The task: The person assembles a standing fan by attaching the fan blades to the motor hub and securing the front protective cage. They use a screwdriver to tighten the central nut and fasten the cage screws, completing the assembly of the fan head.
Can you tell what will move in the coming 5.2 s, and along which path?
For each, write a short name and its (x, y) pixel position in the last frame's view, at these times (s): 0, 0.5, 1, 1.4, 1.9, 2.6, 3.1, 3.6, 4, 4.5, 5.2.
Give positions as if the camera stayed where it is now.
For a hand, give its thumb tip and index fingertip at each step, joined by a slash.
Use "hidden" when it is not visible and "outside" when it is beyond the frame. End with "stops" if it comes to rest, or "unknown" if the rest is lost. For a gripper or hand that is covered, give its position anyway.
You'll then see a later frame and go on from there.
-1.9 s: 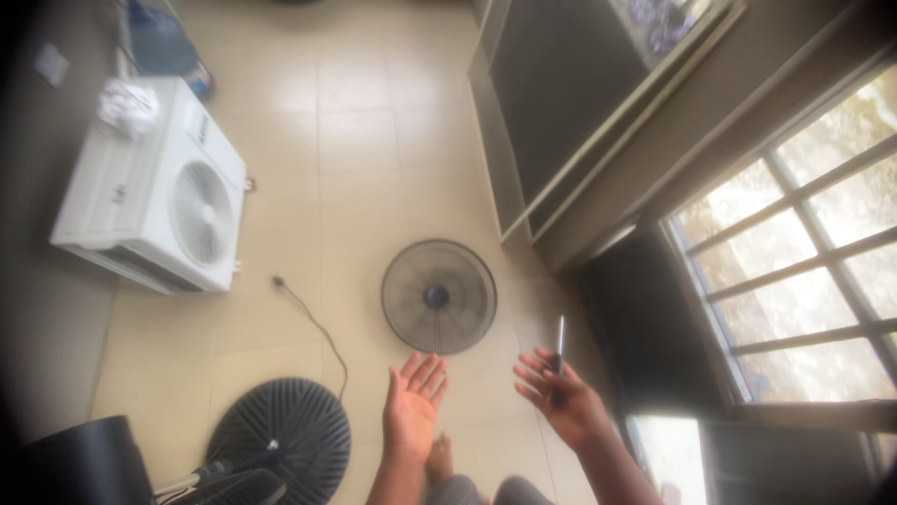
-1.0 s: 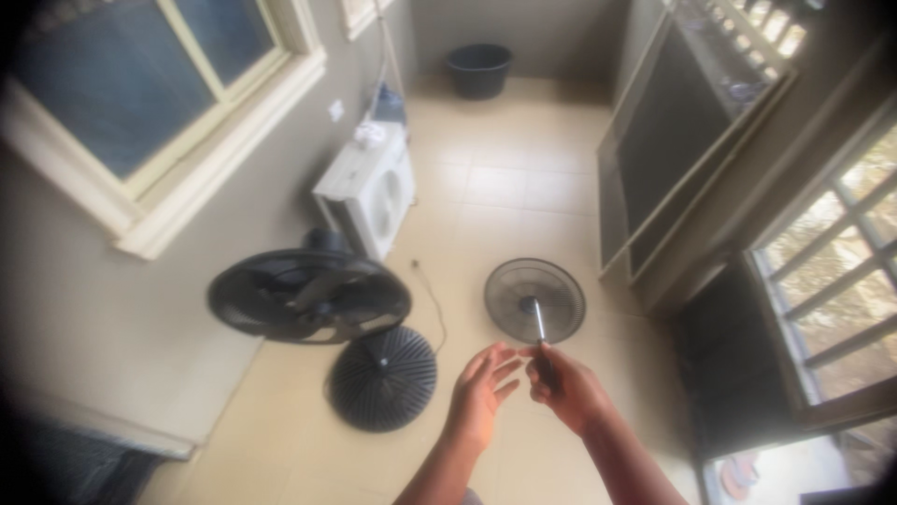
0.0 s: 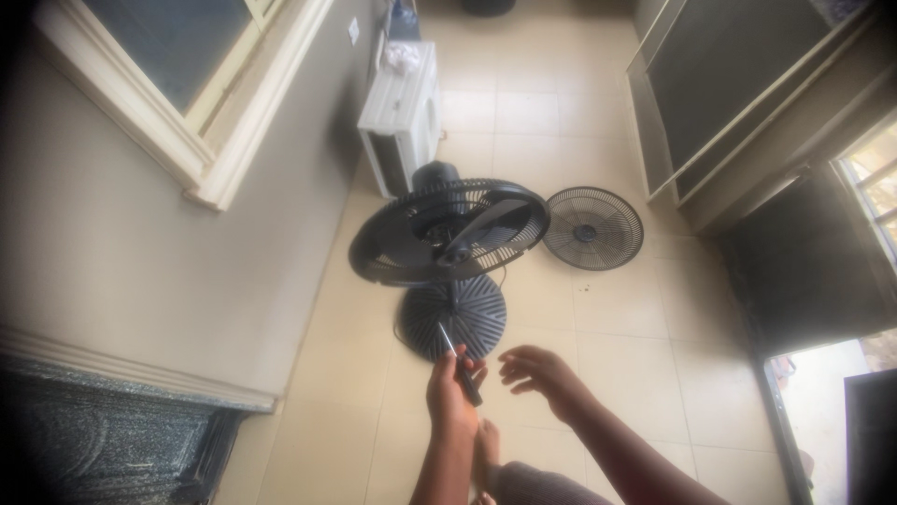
black-handled screwdriver: (460, 366) (440, 321) (440, 300) (441, 272) (445, 268) (450, 267) (452, 241) (452, 241) (454, 239) (463, 231) (463, 233)
five-blade fan propeller: (451, 250) (451, 250) (451, 250) (451, 250) (460, 234) (464, 228) (464, 226) (464, 235) (467, 225) (471, 225) (475, 225)
left hand: (448, 356)/(461, 351) (432, 302)/(445, 300) (426, 285)/(439, 281) (422, 261)/(442, 255) (427, 248)/(441, 252) (443, 242)/(452, 245) (446, 240)/(456, 246) (457, 238)/(463, 244) (466, 238)/(456, 240) (474, 229)/(469, 236) (475, 231)/(472, 231)
right hand: (511, 361)/(501, 361) (472, 277)/(462, 280) (473, 259)/(460, 260) (474, 263)/(467, 262) (477, 264)/(467, 264) (480, 258)/(469, 256) (458, 250)/(458, 257) (468, 266)/(455, 270) (482, 261)/(462, 265) (464, 257)/(467, 262) (489, 259)/(464, 267)

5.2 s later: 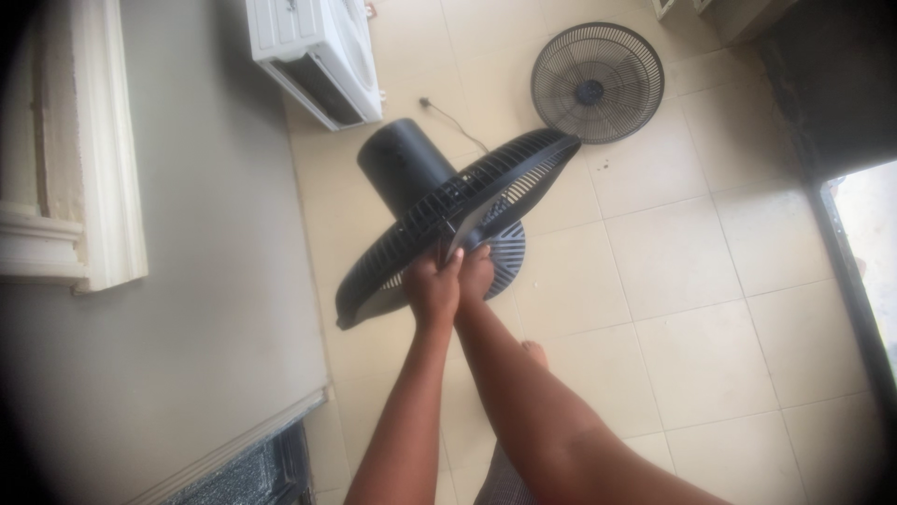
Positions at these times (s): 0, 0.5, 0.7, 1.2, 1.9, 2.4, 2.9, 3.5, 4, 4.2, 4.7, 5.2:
black-handled screwdriver: (443, 255) hidden hidden hidden hidden hidden hidden hidden hidden hidden hidden (438, 315)
left hand: (458, 249)/(455, 246) (437, 260)/(432, 263) (435, 262)/(432, 269) (439, 264)/(434, 273) (448, 268)/(439, 272) (452, 274)/(442, 274) (443, 278)/(433, 284) (439, 271)/(435, 283) (437, 270)/(434, 282) (437, 270)/(435, 283) (438, 274)/(424, 277) (452, 290)/(435, 293)
right hand: (485, 245)/(457, 259) (480, 239)/(458, 256) (476, 243)/(456, 261) (468, 248)/(465, 245) (483, 248)/(468, 260) (490, 245)/(469, 255) (494, 250)/(474, 266) (491, 248)/(475, 257) (498, 244)/(477, 252) (500, 245)/(468, 265) (500, 241)/(476, 255) (497, 247)/(475, 257)

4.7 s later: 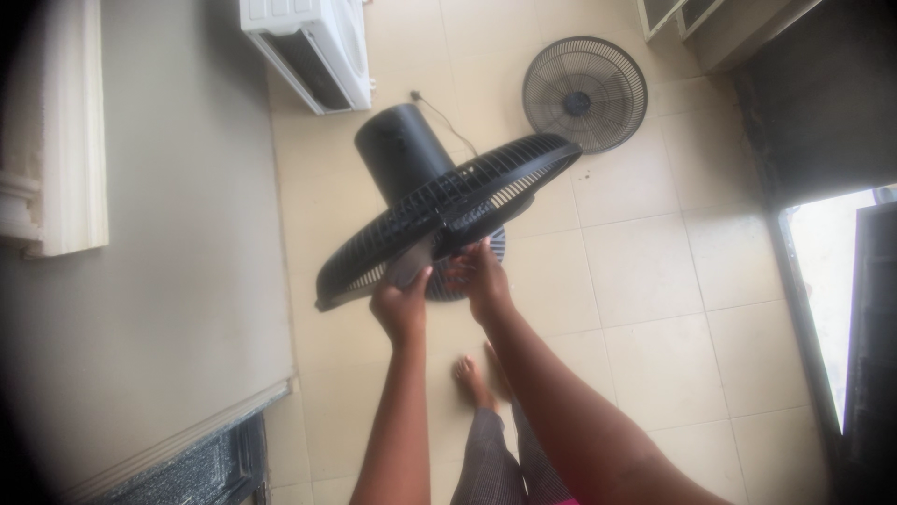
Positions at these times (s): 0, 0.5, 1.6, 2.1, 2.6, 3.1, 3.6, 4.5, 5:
black-handled screwdriver: hidden (422, 310) (431, 313) (432, 315) (429, 312) (433, 311) (429, 312) (439, 299) (444, 307)
five-blade fan propeller: (443, 238) (445, 239) (445, 239) (445, 239) (445, 239) (445, 239) (445, 239) (451, 243) (455, 253)
left hand: (426, 268)/(411, 270) (438, 285)/(421, 287) (448, 291)/(432, 291) (450, 293)/(434, 294) (447, 291)/(431, 290) (452, 291)/(435, 290) (434, 284)/(434, 283) (455, 265)/(440, 258) (457, 269)/(433, 260)
right hand: (489, 240)/(464, 252) (487, 246)/(463, 254) (467, 254)/(464, 250) (478, 249)/(461, 257) (475, 248)/(467, 249) (476, 249)/(466, 251) (498, 253)/(487, 256) (467, 253)/(470, 216) (461, 254)/(466, 234)

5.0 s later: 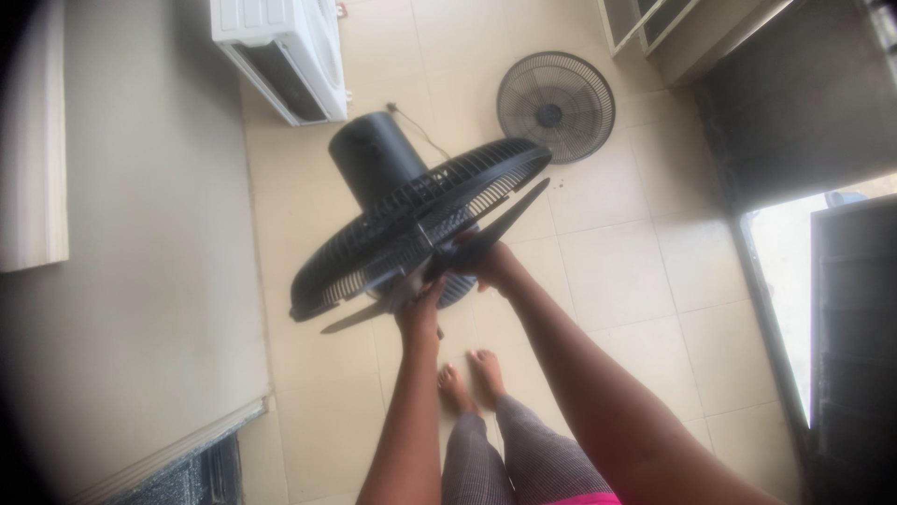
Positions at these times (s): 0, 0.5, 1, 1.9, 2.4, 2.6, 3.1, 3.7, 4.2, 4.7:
black-handled screwdriver: (430, 317) (443, 346) (458, 381) (642, 412) (711, 404) (721, 387) (714, 329) (692, 272) (681, 270) (680, 272)
five-blade fan propeller: (442, 262) (443, 294) (511, 349) (798, 425) (854, 392) (877, 370) (847, 284) (784, 224) (760, 226) (754, 229)
left hand: (442, 278)/(418, 270) (445, 297)/(423, 298) (462, 318)/(470, 332) (662, 357)/(663, 378) (726, 353)/(725, 376) (733, 338)/(734, 359) (734, 299)/(728, 306) (700, 246)/(698, 251) (685, 241)/(682, 245) (682, 244)/(681, 249)
right hand: (446, 263)/(450, 244) (459, 291)/(468, 262) (512, 306)/(509, 276) (738, 407)/(741, 383) (875, 393)/(879, 398) (842, 386)/(831, 388) (801, 334)/(788, 333) (764, 269)/(756, 271) (745, 250)/(739, 251) (724, 234)/(718, 229)

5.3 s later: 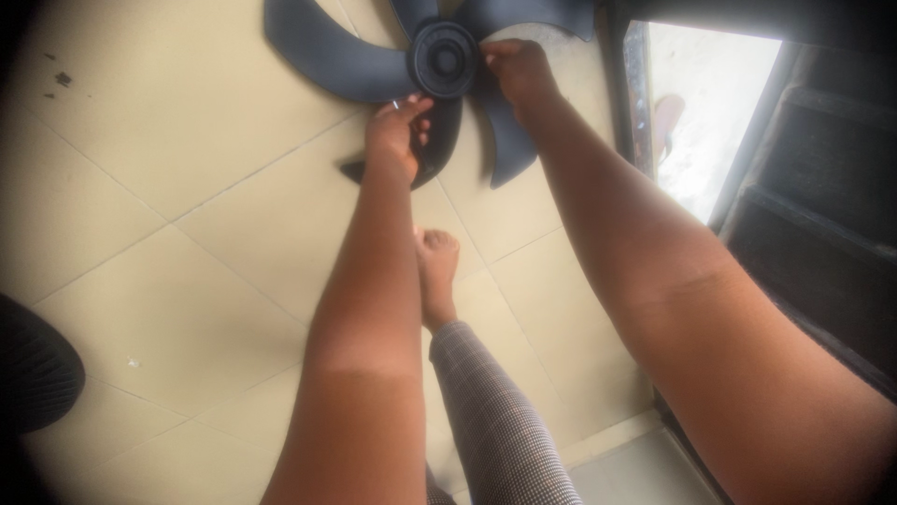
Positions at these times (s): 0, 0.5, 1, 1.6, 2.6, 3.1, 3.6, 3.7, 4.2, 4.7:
black-handled screwdriver: (408, 135) (405, 145) (440, 141) (429, 163) hidden hidden hidden hidden hidden hidden
five-blade fan propeller: (444, 60) (444, 51) outside stops
left hand: (416, 101)/(421, 97) (413, 118)/(409, 109) (408, 115)/(439, 99) (310, 161)/(383, 139) unknown
right hand: (491, 59)/(480, 51) (502, 51)/(496, 39) (482, 115)/(477, 105) (460, 168)/(449, 160) unknown

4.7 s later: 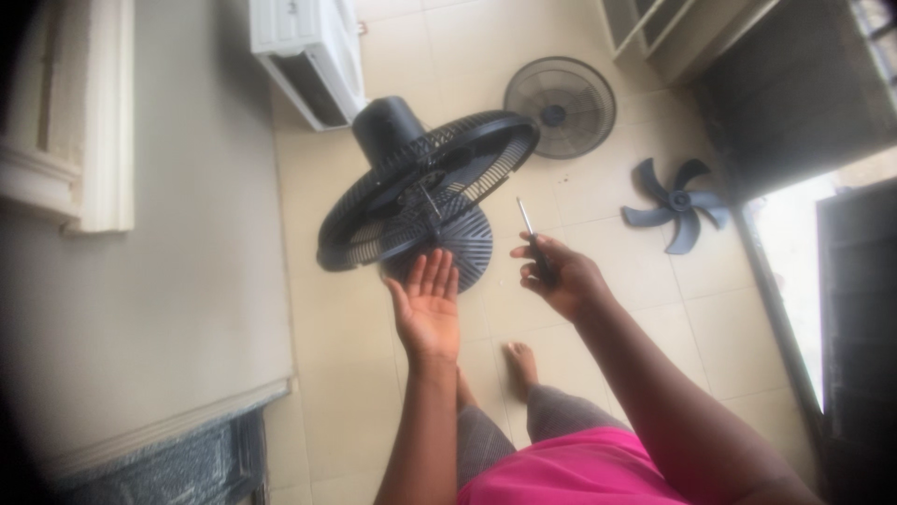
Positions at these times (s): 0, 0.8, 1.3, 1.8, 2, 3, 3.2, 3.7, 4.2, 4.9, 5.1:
black-handled screwdriver: (534, 243) (554, 226) (563, 184) (558, 138) (549, 139) (605, 136) (608, 133) (600, 110) (604, 115) (485, 173) (483, 162)
black standing fan: (422, 185) (422, 185) (422, 185) (424, 182) (423, 186) (455, 182) (457, 176) (455, 159) stops
left hand: (383, 280)/(424, 257) (401, 252)/(407, 248) (429, 236)/(410, 234) (361, 239)/(311, 258) (339, 238)/(297, 246) (330, 202)/(328, 223) (335, 187)/(327, 206) (337, 165)/(329, 180) (361, 203)/(352, 208) (367, 224)/(363, 221) (370, 223)/(367, 221)
right hand: (541, 239)/(524, 239) (540, 226)/(542, 230) (545, 186)/(543, 191) (538, 146)/(542, 121) (531, 151)/(532, 132) (585, 143)/(587, 143) (588, 134)/(593, 140) (582, 116)/(588, 124) (585, 120)/(588, 128) (485, 182)/(487, 167) (482, 173)/(486, 157)

